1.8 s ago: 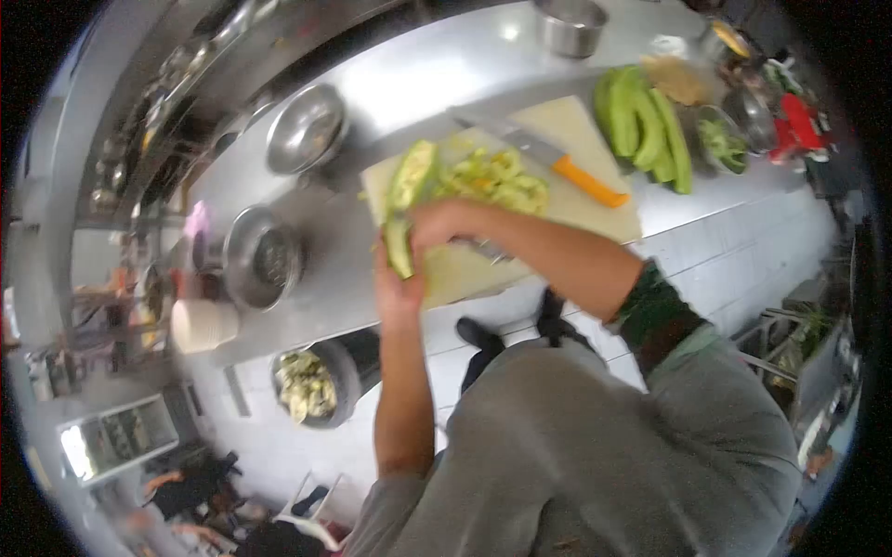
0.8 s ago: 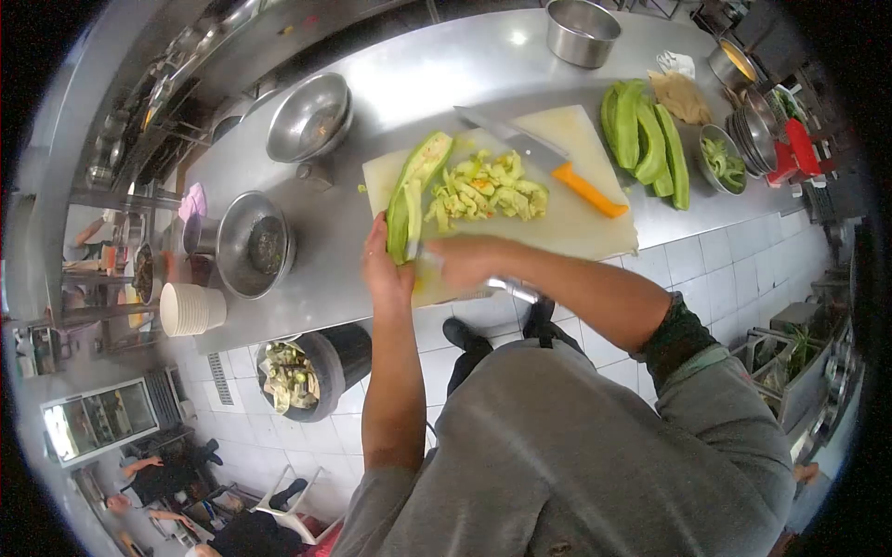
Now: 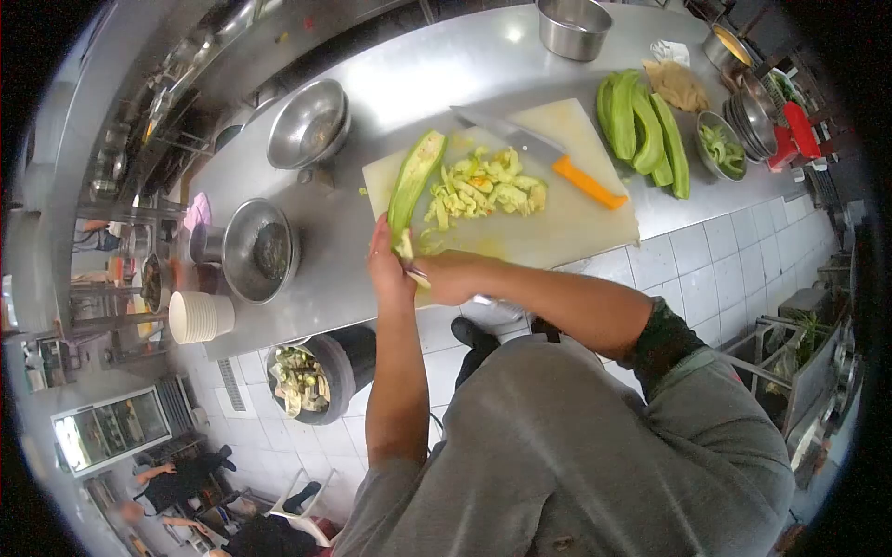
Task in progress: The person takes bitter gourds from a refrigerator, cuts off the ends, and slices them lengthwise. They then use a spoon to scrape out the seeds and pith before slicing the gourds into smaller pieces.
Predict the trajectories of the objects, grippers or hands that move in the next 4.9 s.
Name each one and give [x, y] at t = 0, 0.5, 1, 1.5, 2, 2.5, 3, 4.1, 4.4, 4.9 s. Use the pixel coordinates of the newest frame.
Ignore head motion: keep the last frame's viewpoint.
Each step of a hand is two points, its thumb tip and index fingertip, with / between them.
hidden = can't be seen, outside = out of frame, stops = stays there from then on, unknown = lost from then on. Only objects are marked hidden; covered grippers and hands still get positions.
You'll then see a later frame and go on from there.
green bitter gourd half: [410, 187] [354, 182] [411, 196] [411, 192] [416, 186] [402, 185] [402, 185] [409, 178] [405, 181] [401, 181]
metal scraping spoon: [481, 298] [428, 290] [497, 196] [485, 259] [486, 241] [478, 272] [494, 254] [485, 289] [480, 267] [481, 287]
pile of gourd pith and seeds: [485, 188] [485, 188] [491, 169] [484, 178] stops
left hand: [389, 227]/[391, 212] [326, 167]/[333, 155] [426, 182]/[396, 139] [413, 247]/[389, 216] [413, 244]/[393, 212] [387, 217]/[391, 202] [381, 210]/[388, 199] [398, 210]/[398, 194] stops
right hand: [431, 280]/[424, 262] [450, 315]/[428, 287] [513, 218]/[501, 201] [437, 252]/[427, 234] [435, 245]/[429, 219] [434, 263]/[424, 253] [437, 247]/[429, 235] [429, 263]/[426, 255] [433, 253]/[428, 244] [427, 277]/[424, 261]

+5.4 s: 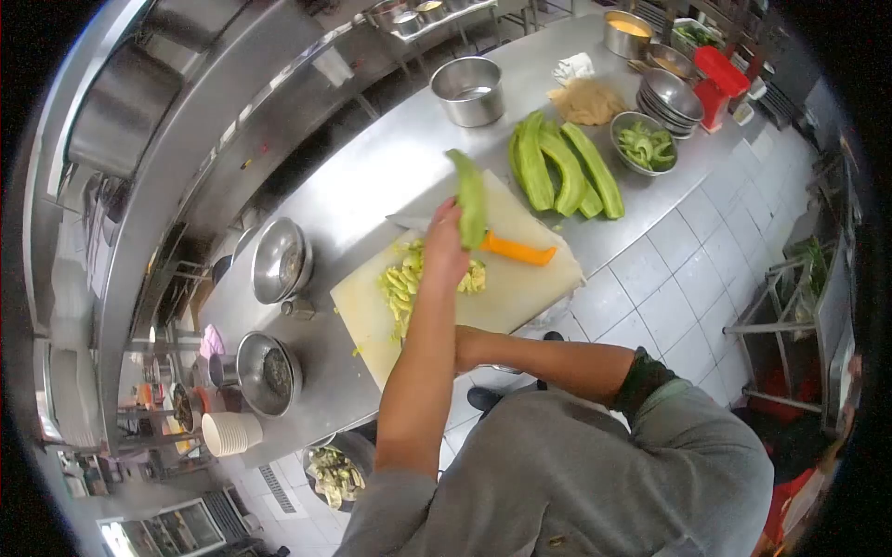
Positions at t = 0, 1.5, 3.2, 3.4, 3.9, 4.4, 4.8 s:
green bitter gourd half: [471, 199] [503, 169] stops
metal scraping spoon: hidden [342, 355] [223, 393] hidden hidden hidden hidden
orange-handled knife: [481, 240] [481, 240] [486, 215] [502, 241] [504, 281] [505, 310] [457, 354]
pile of gourd pith and seeds: [413, 281] [413, 281] [413, 281] [413, 281] [421, 305] [415, 308] [400, 292]
left hand: [459, 207]/[463, 195] [325, 362]/[322, 353] [203, 385]/[205, 387] [206, 385]/[210, 386] [385, 296]/[373, 276] [435, 336]/[389, 312] [427, 306]/[409, 287]
right hand: [437, 365]/[427, 345] [360, 367]/[357, 360] [508, 256]/[513, 245] [508, 278]/[512, 265] [515, 331]/[522, 319] [526, 347]/[520, 353] [469, 374]/[463, 374]

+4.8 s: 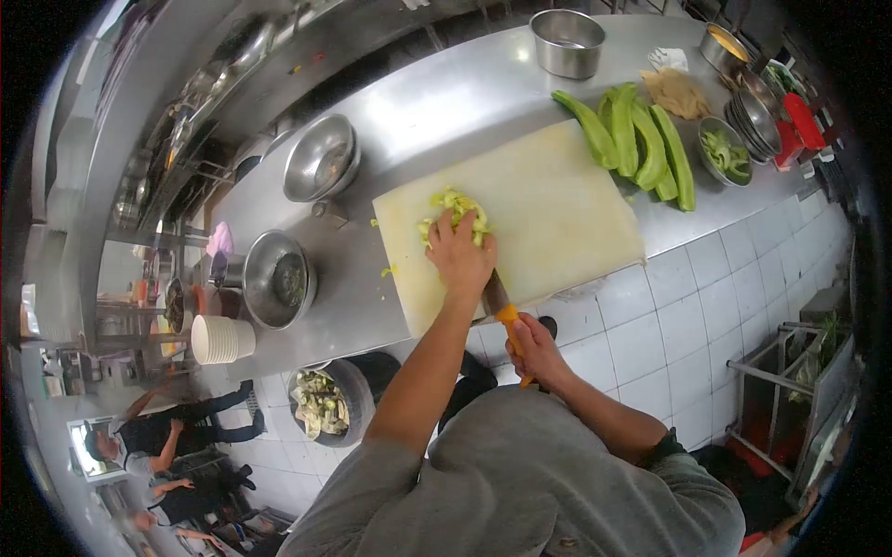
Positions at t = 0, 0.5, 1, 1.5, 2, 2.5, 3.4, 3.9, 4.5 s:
orange-handled knife: [499, 299] [342, 342] [243, 446] [474, 246] [459, 301] [451, 292] [461, 284] [468, 321] [241, 442]
pile of gourd pith and seeds: [454, 217] [298, 218] [256, 418] [319, 408] stops
left hand: [487, 237]/[472, 212] [295, 263]/[270, 248] [248, 422]/[244, 422] [254, 413]/[260, 406] [372, 231]/[360, 207] [393, 302]/[393, 286] [390, 290]/[381, 271] [431, 285]/[416, 258] [214, 403]/[200, 396]
right hand: [516, 323]/[507, 322] [394, 353]/[390, 343] [279, 437]/[289, 434] [491, 291]/[503, 279] [510, 326]/[521, 304] [494, 325]/[508, 300] [496, 311]/[503, 288] [505, 357]/[498, 347] [291, 434]/[292, 422]

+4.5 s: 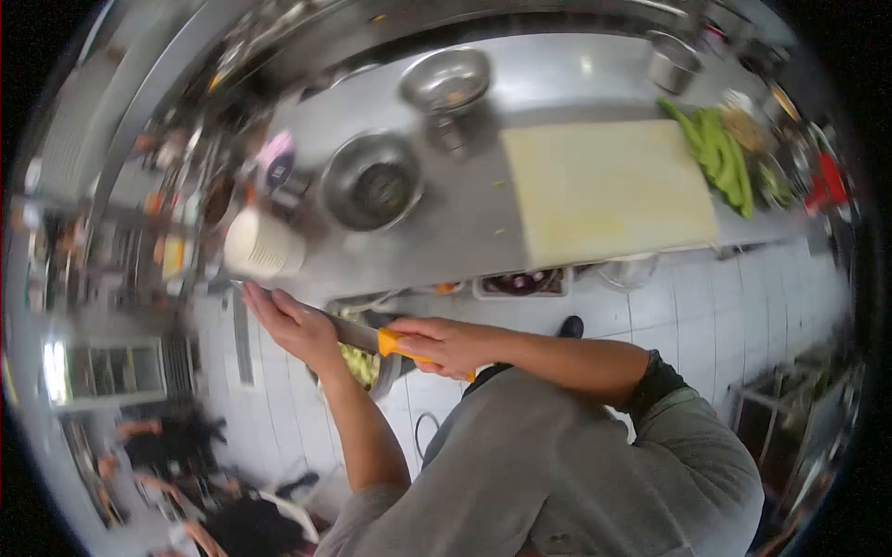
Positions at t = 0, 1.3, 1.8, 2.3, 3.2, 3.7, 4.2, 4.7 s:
orange-handled knife: [360, 336] [681, 234] [670, 219] [694, 187] [714, 165] [587, 214] [564, 226] [724, 253]
left hand: [282, 294]/[258, 282] [517, 221]/[519, 212] [347, 343]/[341, 331] [540, 218]/[515, 199] [745, 179]/[738, 179] [459, 193]/[470, 177] [328, 356]/[310, 356] [652, 203]/[658, 169]
right hand: [406, 344]/[393, 335] [681, 273]/[686, 256] [676, 257]/[683, 242] [701, 223]/[708, 215] [734, 228]/[744, 218] [649, 251]/[658, 230] [600, 280]/[610, 259] [709, 304]/[707, 308]

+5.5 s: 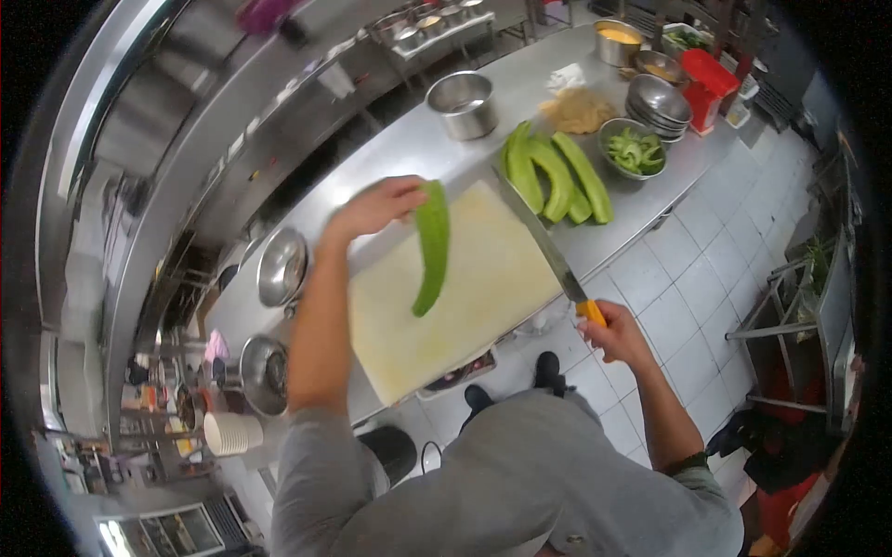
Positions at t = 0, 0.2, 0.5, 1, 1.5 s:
green bitter gourd half: [433, 245] [463, 259] [458, 255] [447, 261] [448, 272]
orange-handled knife: [563, 272] [536, 277] [523, 277] [524, 284] [462, 312]
left hand: [423, 197]/[429, 197] [427, 251]/[417, 230] [474, 279]/[451, 264] [421, 298]/[413, 285] [428, 333]/[428, 328]
right hand: [580, 326]/[582, 316] [553, 325]/[555, 304] [535, 314]/[538, 305] [532, 312]/[537, 313] [472, 334]/[486, 335]

